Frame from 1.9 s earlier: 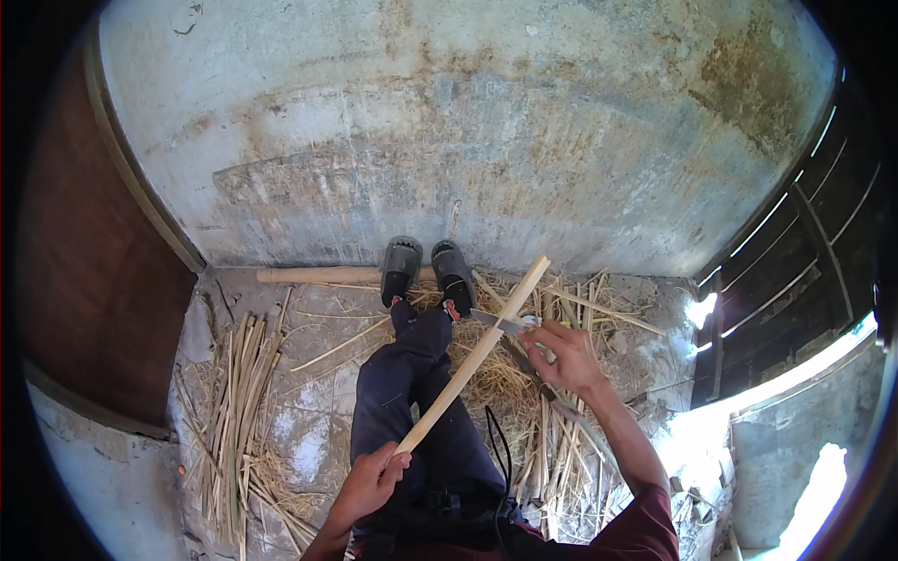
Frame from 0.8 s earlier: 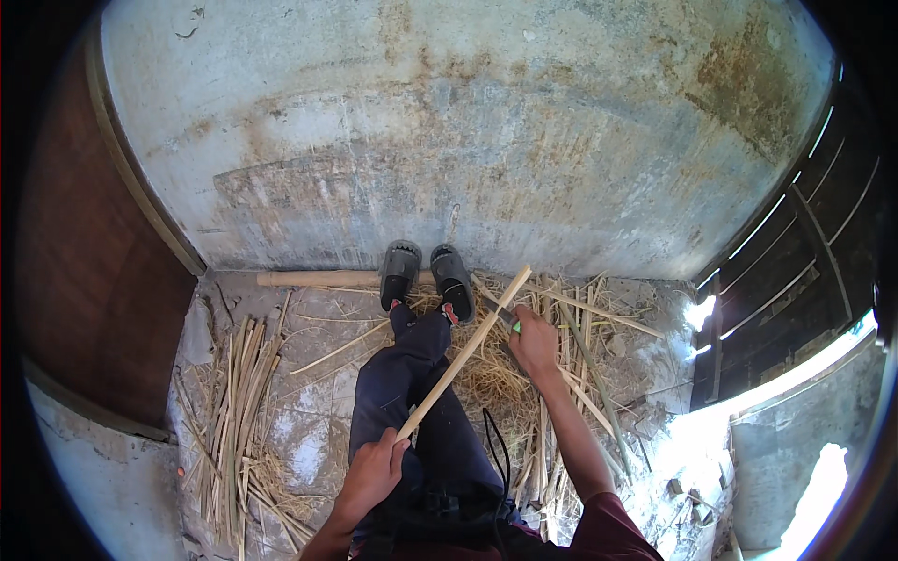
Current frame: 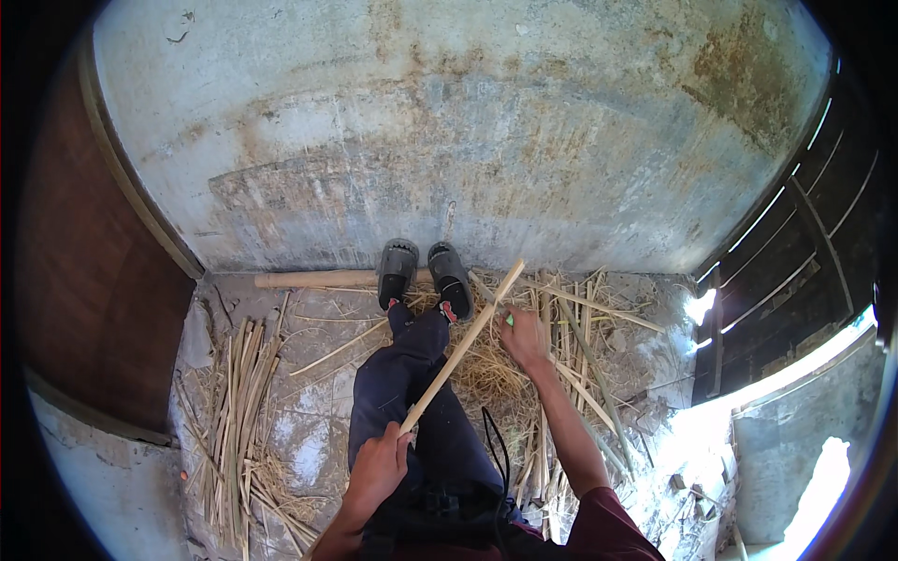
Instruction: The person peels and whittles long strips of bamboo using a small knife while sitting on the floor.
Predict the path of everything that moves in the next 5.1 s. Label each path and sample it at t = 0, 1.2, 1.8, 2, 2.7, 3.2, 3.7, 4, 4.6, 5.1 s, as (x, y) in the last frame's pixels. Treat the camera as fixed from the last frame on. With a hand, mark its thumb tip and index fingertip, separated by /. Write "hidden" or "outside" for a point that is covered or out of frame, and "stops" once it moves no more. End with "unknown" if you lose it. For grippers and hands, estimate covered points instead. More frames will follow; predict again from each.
long flat bamboo strip: (462, 349) (380, 389) (403, 290) (431, 301) (488, 323) (494, 325) (492, 327) (472, 340) (494, 322) (502, 334)
small green-handled knife: (502, 313) (630, 309) (589, 383) (576, 336) (471, 376) (457, 397) (498, 366) (545, 356) (464, 397) (489, 383)
left hand: (411, 436)/(400, 440) (330, 470)/(324, 473) (367, 403)/(367, 421) (383, 411)/(378, 432) (427, 428)/(427, 434) (433, 431)/(432, 431) (427, 438)/(429, 440) (416, 444)/(422, 453) (429, 437)/(435, 442) (429, 447)/(431, 458)
right hand: (511, 320)/(508, 318) (587, 317)/(587, 325) (581, 385)/(585, 379) (567, 350)/(572, 339) (480, 393)/(480, 384) (471, 416)/(459, 405) (512, 376)/(514, 381) (542, 368)/(542, 368) (471, 412)/(477, 415) (494, 396)/(499, 398)

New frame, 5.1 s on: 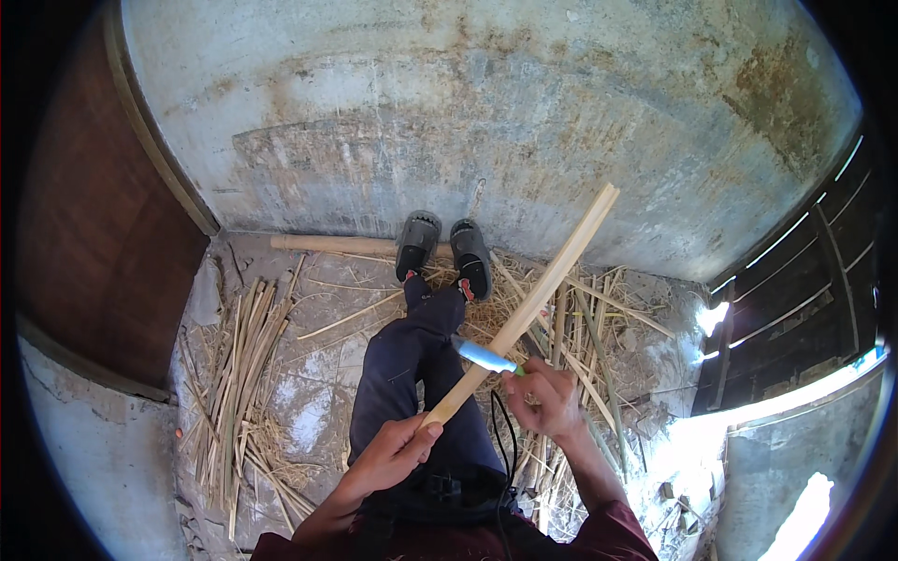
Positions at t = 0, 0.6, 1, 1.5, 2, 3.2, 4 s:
long flat bamboo strip: (522, 317) (524, 338) (531, 328) (513, 350) (503, 354) (478, 345) (482, 352)
small green-handled knife: (505, 366) (551, 337) (525, 356) (570, 304) (562, 303) (547, 293) (561, 278)
left hand: (436, 427)/(436, 438) (437, 438)/(435, 455) (436, 432)/(430, 458) (427, 446)/(422, 469) (421, 447)/(411, 466) (408, 439)/(400, 455) (415, 442)/(407, 443)
right hand: (509, 379)/(514, 382) (551, 346)/(553, 346) (532, 374)/(531, 371) (572, 318)/(575, 322) (566, 317)/(568, 315) (553, 303)/(560, 288) (571, 276)/(570, 276)

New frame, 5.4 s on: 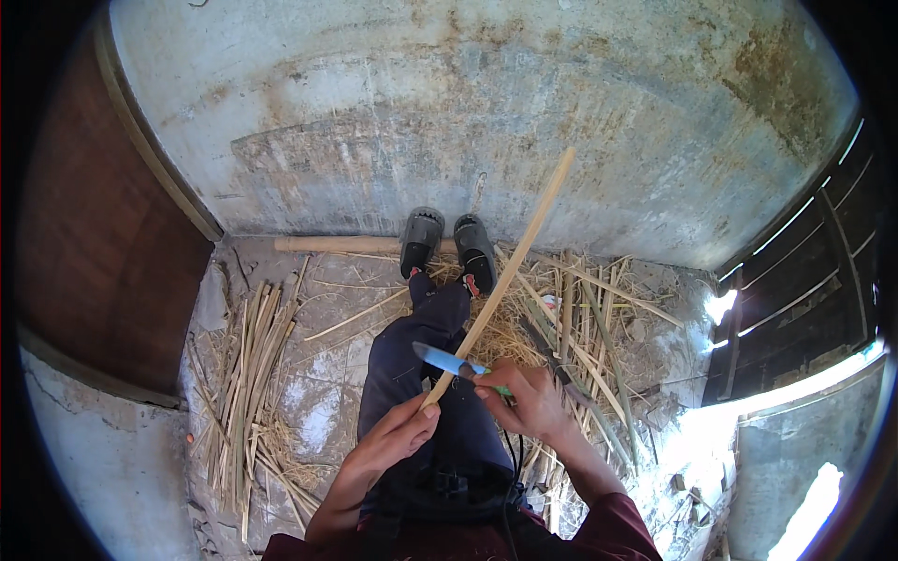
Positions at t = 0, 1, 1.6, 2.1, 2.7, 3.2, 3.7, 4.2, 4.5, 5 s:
long flat bamboo strip: (500, 288) (514, 294) (517, 296) (510, 311) (522, 331) (495, 337) (468, 322) (495, 306) (501, 300) (503, 301)
small green-handled knife: (469, 370) (466, 379) (463, 391) (525, 337) (520, 345) (536, 314) (587, 295) (450, 385) (444, 392) (452, 391)
left hand: (433, 405)/(434, 422) (450, 423)/(440, 417) (450, 427)/(443, 415) (444, 439)/(437, 430) (444, 453)/(433, 443) (431, 450)/(418, 446) (410, 428)/(405, 444) (422, 414)/(430, 437) (432, 418)/(437, 426) (438, 423)/(435, 407)
right hand: (481, 388)/(483, 376) (480, 397)/(483, 393) (479, 405)/(483, 403) (525, 358)/(534, 362) (528, 365)/(536, 366) (554, 323)/(559, 326) (588, 308)/(590, 311) (464, 401)/(464, 392) (460, 412)/(460, 404) (469, 411)/(471, 404)

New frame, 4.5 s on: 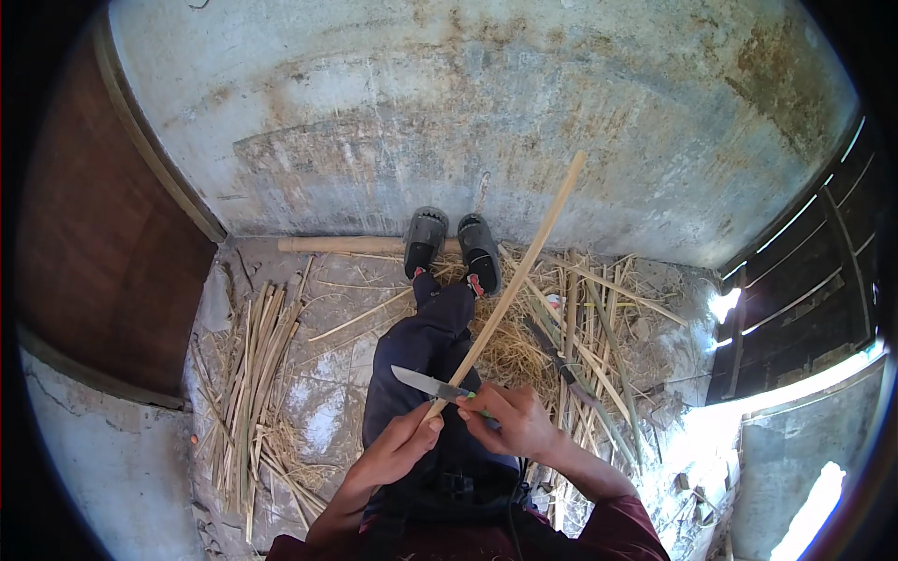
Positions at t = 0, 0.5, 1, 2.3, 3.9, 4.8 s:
small green-handled knife: (450, 393) (458, 392) (447, 411) (447, 406) (450, 402) (483, 364)
left hand: (438, 419)/(443, 427) (444, 424)/(441, 408) (443, 426)/(446, 418) (442, 423)/(443, 435) (441, 423)/(437, 410) (436, 430)/(423, 428)
right hand: (466, 413)/(466, 404) (475, 412)/(478, 405) (463, 430)/(468, 427) (463, 424)/(461, 419) (465, 421)/(466, 414) (499, 388)/(503, 382)

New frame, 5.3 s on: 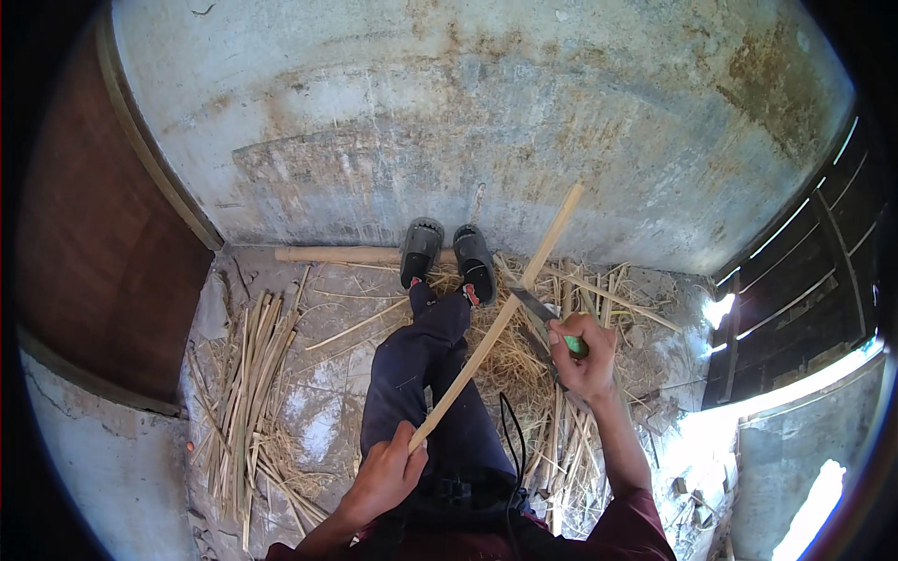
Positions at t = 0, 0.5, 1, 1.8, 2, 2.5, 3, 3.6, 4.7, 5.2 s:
long flat bamboo strip: (498, 327) (517, 311) (518, 308) (517, 333) (508, 338) (508, 340) (507, 365) (493, 318) (512, 304) (519, 303)
small green-handled knife: (550, 321) (471, 389) (507, 364) (535, 335) (544, 321) (532, 330) (640, 246) (471, 372) (466, 388) (463, 393)
left hand: (424, 446)/(413, 444) (440, 433)/(425, 425) (438, 433)/(426, 429) (440, 443)/(424, 441) (437, 443)/(422, 442) (432, 449)/(419, 447) (424, 464)/(412, 465) (417, 424)/(421, 449) (446, 419)/(436, 421) (454, 420)/(449, 414)
right hand: (552, 333)/(556, 333) (486, 409)/(484, 402) (517, 379)/(526, 385) (541, 351)/(546, 355) (549, 336)/(555, 338) (543, 347)/(552, 349) (640, 256)/(642, 263) (487, 389)/(488, 381) (477, 407)/(484, 402) (472, 411)/(477, 406)

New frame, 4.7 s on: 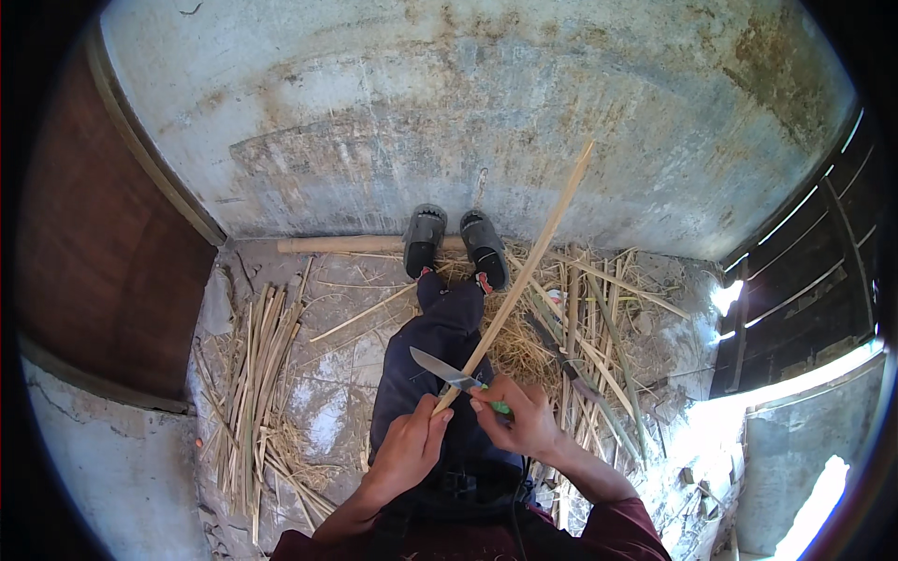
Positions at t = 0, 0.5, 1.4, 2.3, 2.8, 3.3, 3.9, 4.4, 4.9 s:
long flat bamboo strip: (514, 295) (521, 293) (504, 300) (525, 301) (506, 313) (509, 338) (471, 330) (462, 322) (470, 309)
small green-handled knife: (467, 383) (463, 388) (536, 325) (482, 372) (519, 330) (591, 254) (615, 285) (602, 290) (462, 370)
left hand: (447, 414)/(438, 416) (455, 415)/(450, 408) (441, 417)/(435, 420) (447, 416)/(436, 416) (433, 425)/(423, 423) (434, 440)/(423, 439) (417, 433)/(413, 439) (414, 394)/(420, 420) (447, 406)/(443, 405)
right hand: (479, 402)/(486, 397) (473, 406)/(478, 401) (542, 340)/(547, 341) (496, 386)/(502, 386) (530, 345)/(537, 345) (594, 268)/(598, 272) (625, 290)/(628, 291) (602, 297)/(608, 291) (474, 385)/(474, 375)

